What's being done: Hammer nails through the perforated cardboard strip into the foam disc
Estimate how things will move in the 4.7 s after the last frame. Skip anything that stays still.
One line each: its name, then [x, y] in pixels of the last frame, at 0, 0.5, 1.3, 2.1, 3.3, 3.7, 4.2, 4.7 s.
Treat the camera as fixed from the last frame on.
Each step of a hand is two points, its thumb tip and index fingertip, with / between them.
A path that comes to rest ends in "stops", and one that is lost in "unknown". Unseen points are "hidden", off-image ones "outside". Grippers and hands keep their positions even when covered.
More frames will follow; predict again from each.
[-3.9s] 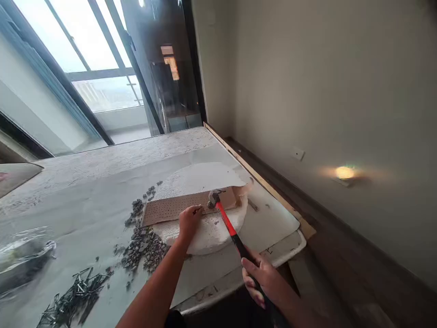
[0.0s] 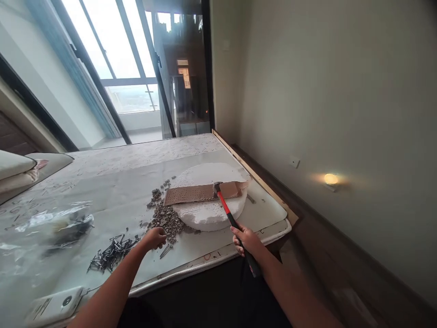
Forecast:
claw hammer with red and black handle: [231, 219] [241, 215] [240, 212] [228, 208] [227, 212] [226, 215] [234, 211] [244, 214]
metal nail: [165, 236] [207, 195] [213, 192] [213, 196] [212, 196] [208, 195] [210, 194] [215, 192]
left hand: [168, 240]/[165, 241] [210, 195]/[209, 198] [214, 193]/[215, 195] [214, 196]/[216, 199] [214, 197]/[215, 201] [206, 196]/[208, 196] [210, 195]/[213, 195] [214, 193]/[215, 196]
right hand: [229, 228]/[227, 223] [242, 224]/[236, 219] [243, 222]/[239, 219] [230, 217]/[232, 214] [227, 220]/[229, 217] [226, 223]/[227, 219] [235, 222]/[235, 219] [243, 223]/[242, 218]

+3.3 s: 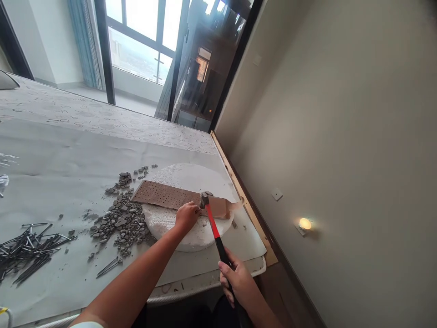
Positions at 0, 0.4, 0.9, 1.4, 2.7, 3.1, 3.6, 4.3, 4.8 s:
claw hammer with red and black handle: [218, 241] [215, 244] [227, 242] [237, 249] [230, 244] [230, 244] [233, 233] [229, 234] [217, 243]
left hand: [200, 210]/[200, 215] [191, 207]/[194, 207] [198, 207]/[199, 207] [202, 205]/[201, 209] [201, 203]/[201, 204] [201, 204]/[202, 204] [202, 206]/[202, 209] [201, 209]/[200, 214] [193, 205]/[195, 204]
right hand: [221, 259]/[217, 246] [217, 260]/[212, 248] [229, 263]/[222, 250] [239, 268]/[230, 252] [232, 258]/[221, 249] [232, 258]/[220, 249] [234, 253]/[228, 235] [228, 255]/[223, 238] [218, 259]/[215, 244]

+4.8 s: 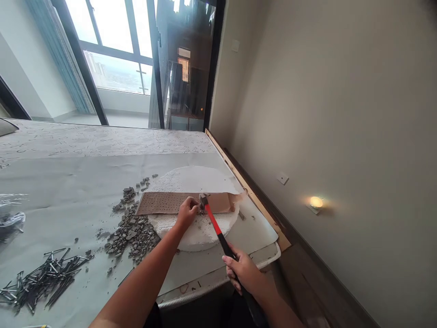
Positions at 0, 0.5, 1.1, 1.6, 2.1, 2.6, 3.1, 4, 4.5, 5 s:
claw hammer with red and black handle: [222, 239] [229, 247] [234, 250] [240, 244] [243, 239] [240, 241] [238, 230] [229, 238] [232, 233] [226, 238]
metal nail: hidden hidden [127, 277] [190, 207] [205, 204] [205, 206] [206, 207] [206, 211] stops
left hand: [195, 207]/[197, 205] [162, 212]/[166, 207] [124, 278]/[127, 281] [194, 208]/[192, 212] [208, 204]/[207, 208] [208, 206]/[208, 210] [208, 208]/[208, 213] [208, 210]/[208, 214] [207, 210]/[207, 214] [203, 210]/[204, 209]
right hand: [222, 255]/[221, 240] [229, 271]/[221, 258] [234, 269]/[228, 255] [244, 264]/[233, 248] [249, 257]/[237, 246] [244, 261]/[233, 249] [238, 253]/[232, 237] [230, 257]/[230, 241] [229, 257]/[229, 240] [226, 259]/[226, 243]

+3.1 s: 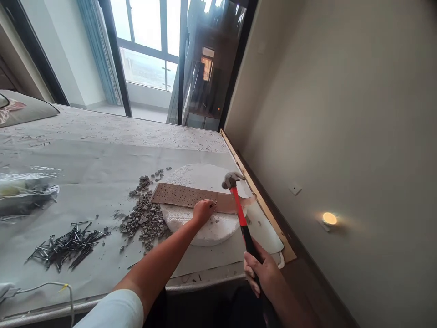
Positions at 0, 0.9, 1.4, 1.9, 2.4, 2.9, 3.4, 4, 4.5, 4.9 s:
claw hammer with red and black handle: [245, 231] [234, 236] [238, 232] [232, 236] [228, 240] [235, 250] [247, 249] [247, 245] [248, 242] [244, 243]
metal nail: hidden hidden hidden hidden hidden hidden [151, 252] [216, 197] [215, 201] [216, 203]
left hand: [216, 206]/[215, 210] [215, 207]/[215, 211] [215, 207]/[214, 211] [211, 206]/[212, 206] [205, 202]/[208, 202] [151, 227]/[152, 229] [154, 253]/[150, 254] [219, 199]/[217, 201] [218, 201]/[217, 204] [217, 202]/[216, 206]
right hand: [243, 251]/[238, 236] [235, 254]/[235, 240] [233, 254]/[233, 239] [230, 255]/[231, 241] [227, 260]/[227, 245] [235, 270]/[231, 259] [245, 268]/[238, 253] [250, 265]/[240, 248] [250, 261]/[241, 249] [245, 262]/[240, 249]

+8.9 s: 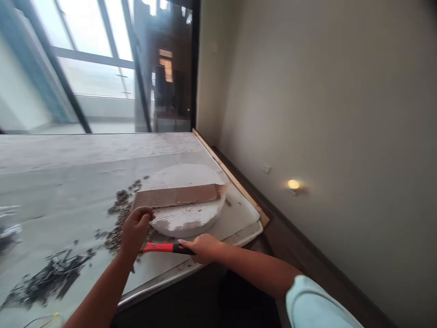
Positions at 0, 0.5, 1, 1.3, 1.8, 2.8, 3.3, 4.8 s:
claw hammer with red and black handle: [174, 248] [180, 237] [179, 252] stops
left hand: [150, 215]/[153, 212] [181, 211]/[184, 209] [188, 214]/[193, 211] [190, 220]/[194, 216] [190, 222]/[194, 218] [191, 223]/[195, 220] [191, 224]/[195, 220] [178, 221]/[183, 213]
right hand: [193, 260]/[181, 243] [197, 238]/[194, 236] [189, 251]/[185, 247] [202, 199]/[202, 201] [202, 204]/[201, 206] [200, 207]/[200, 207] [200, 202]/[200, 203] [183, 210]/[184, 212]

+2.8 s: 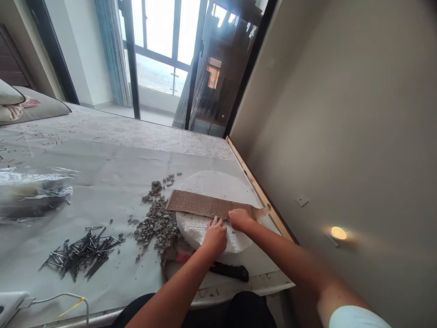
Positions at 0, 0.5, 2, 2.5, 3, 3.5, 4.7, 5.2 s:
left hand: [224, 236]/[227, 233] [224, 237]/[226, 233] [211, 228]/[215, 221] [210, 229]/[215, 221] [210, 224]/[213, 221] [214, 222]/[216, 224] [215, 228]/[219, 228] [216, 229]/[219, 229]
right hand: [234, 220]/[232, 219] [234, 214]/[234, 215] [216, 217]/[215, 219] [215, 215]/[214, 216] [216, 204]/[215, 206] [219, 212]/[218, 214] [220, 220]/[220, 223] [220, 220]/[220, 222]

